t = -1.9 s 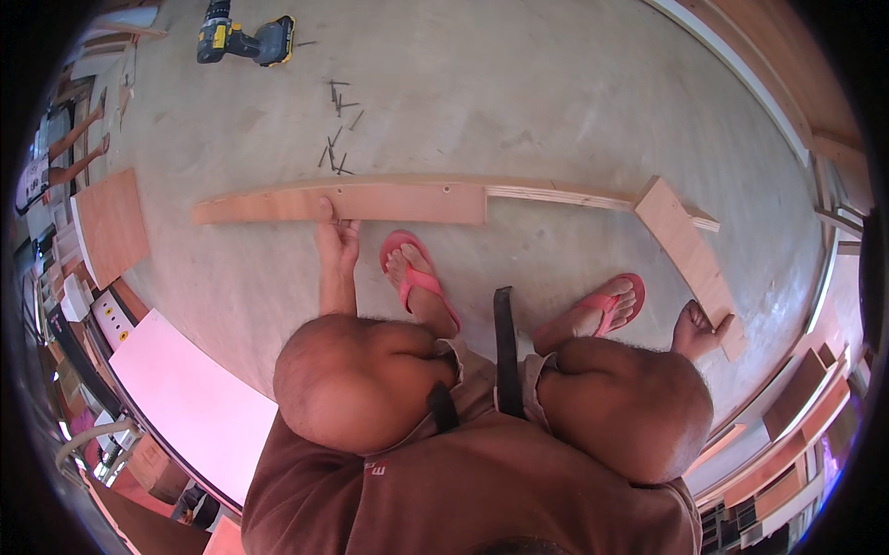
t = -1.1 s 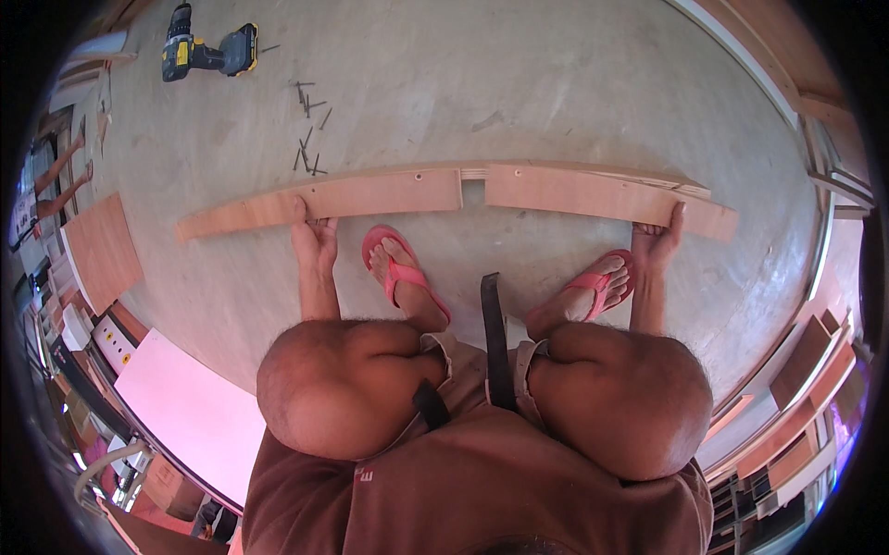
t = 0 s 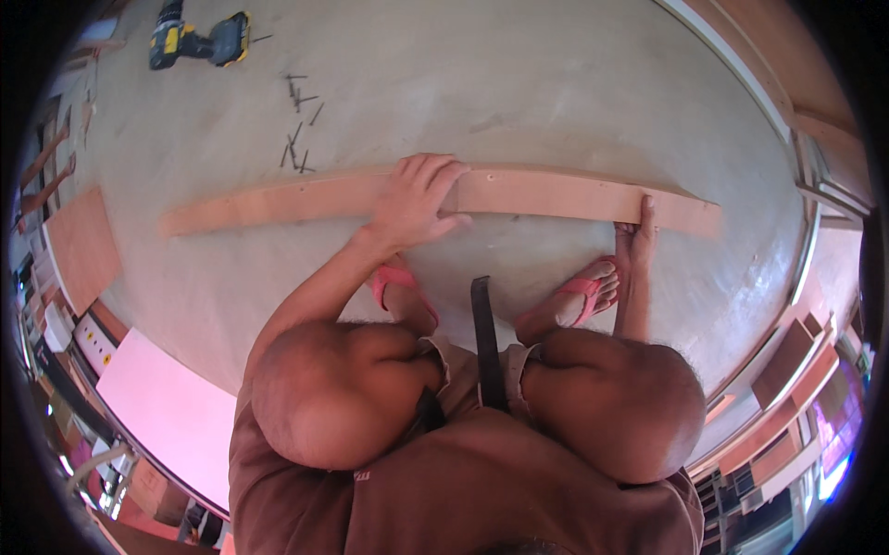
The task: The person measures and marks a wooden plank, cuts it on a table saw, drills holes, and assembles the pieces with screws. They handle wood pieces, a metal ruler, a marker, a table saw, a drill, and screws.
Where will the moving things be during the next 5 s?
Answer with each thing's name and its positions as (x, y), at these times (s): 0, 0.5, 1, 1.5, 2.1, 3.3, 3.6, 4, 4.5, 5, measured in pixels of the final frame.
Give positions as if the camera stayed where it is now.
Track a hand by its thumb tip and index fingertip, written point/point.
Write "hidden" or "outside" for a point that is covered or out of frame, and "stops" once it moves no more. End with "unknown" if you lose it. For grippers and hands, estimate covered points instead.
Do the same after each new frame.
left hand: (463, 222)/(465, 165) (455, 217)/(460, 169) (456, 218)/(461, 171) (451, 219)/(460, 173) (453, 220)/(462, 173) (483, 222)/(499, 175) stops
right hand: (650, 198)/(642, 196) (650, 202)/(640, 201) (647, 207)/(640, 197) (649, 208)/(639, 200) (652, 210)/(641, 203) (651, 208)/(641, 200) (649, 209)/(640, 204) (647, 209)/(640, 200) (627, 222)/(614, 221) (575, 105)/(569, 96)

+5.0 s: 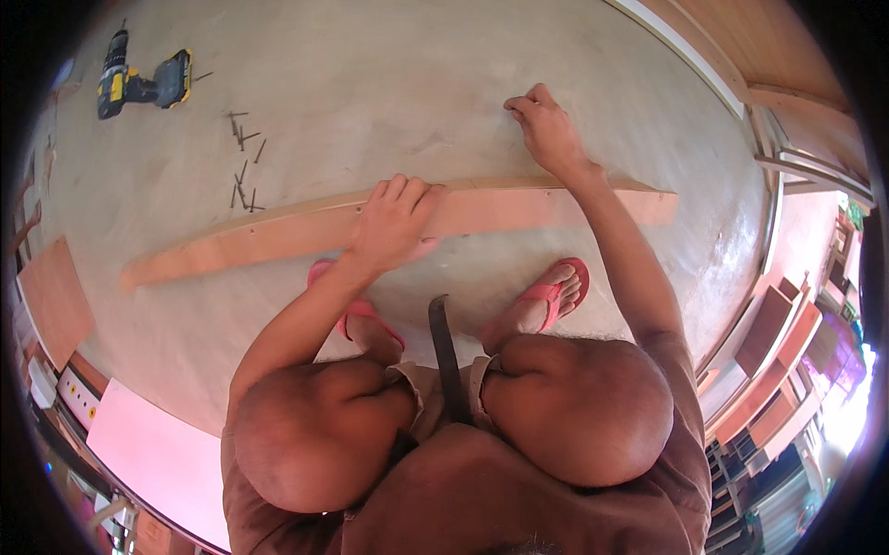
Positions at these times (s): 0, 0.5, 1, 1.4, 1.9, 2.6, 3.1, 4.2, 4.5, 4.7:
short plywood strip: (556, 208) (556, 208) (543, 207) (537, 206) (534, 206) (534, 206) hidden (534, 206) stops
left hand: (430, 237)/(441, 190) (431, 239)/(444, 190) (404, 240)/(400, 186) (411, 242)/(405, 194) stops
right hand: (518, 112)/(511, 103) (498, 142)/(500, 130) (455, 167)/(463, 156) (454, 172)/(464, 161) stops

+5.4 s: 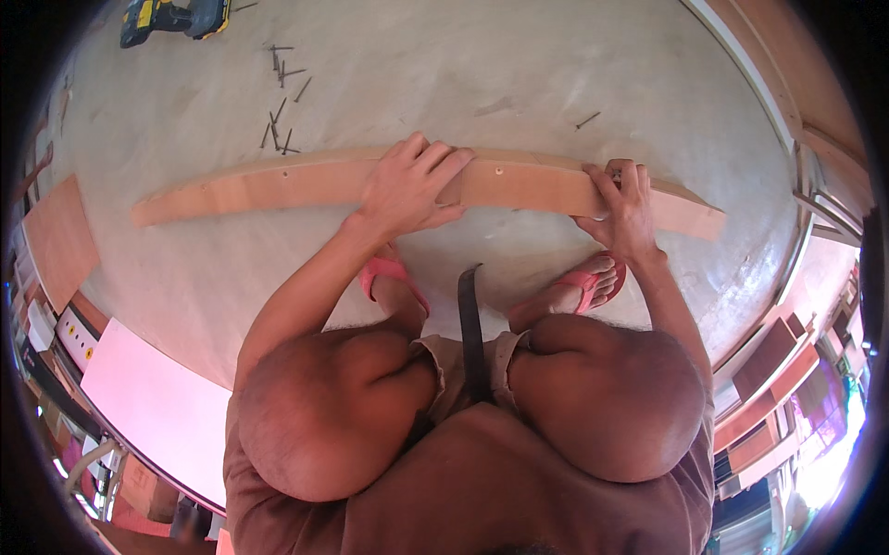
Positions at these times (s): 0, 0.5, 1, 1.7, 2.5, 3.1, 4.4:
right hand: (584, 214)/(587, 166) (584, 216)/(585, 167) (583, 217)/(584, 167) (581, 215)/(582, 166) (580, 214)/(581, 165) (578, 215)/(582, 164) (512, 180)/(512, 172)

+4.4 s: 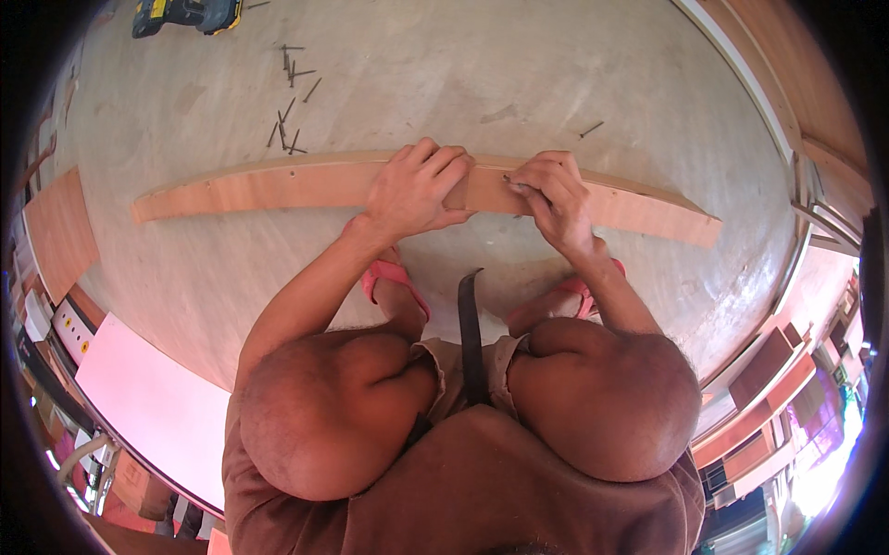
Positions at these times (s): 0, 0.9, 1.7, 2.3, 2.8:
short plywood strip: (611, 207) (608, 207) (627, 215) (631, 211) (625, 206)
yellow and black cordless drill: (183, 12) (183, 12) (183, 12) (205, 15) (300, 132)
left hand: (462, 210)/(467, 162) (467, 213)/(467, 163) (225, 18)/(200, 29) outside/(202, 2) (339, 104)/(324, 62)
right hand: (516, 187)/(516, 179) (513, 188)/(514, 179) (522, 189)/(523, 181) (514, 176)/(515, 168) (504, 173)/(505, 169)

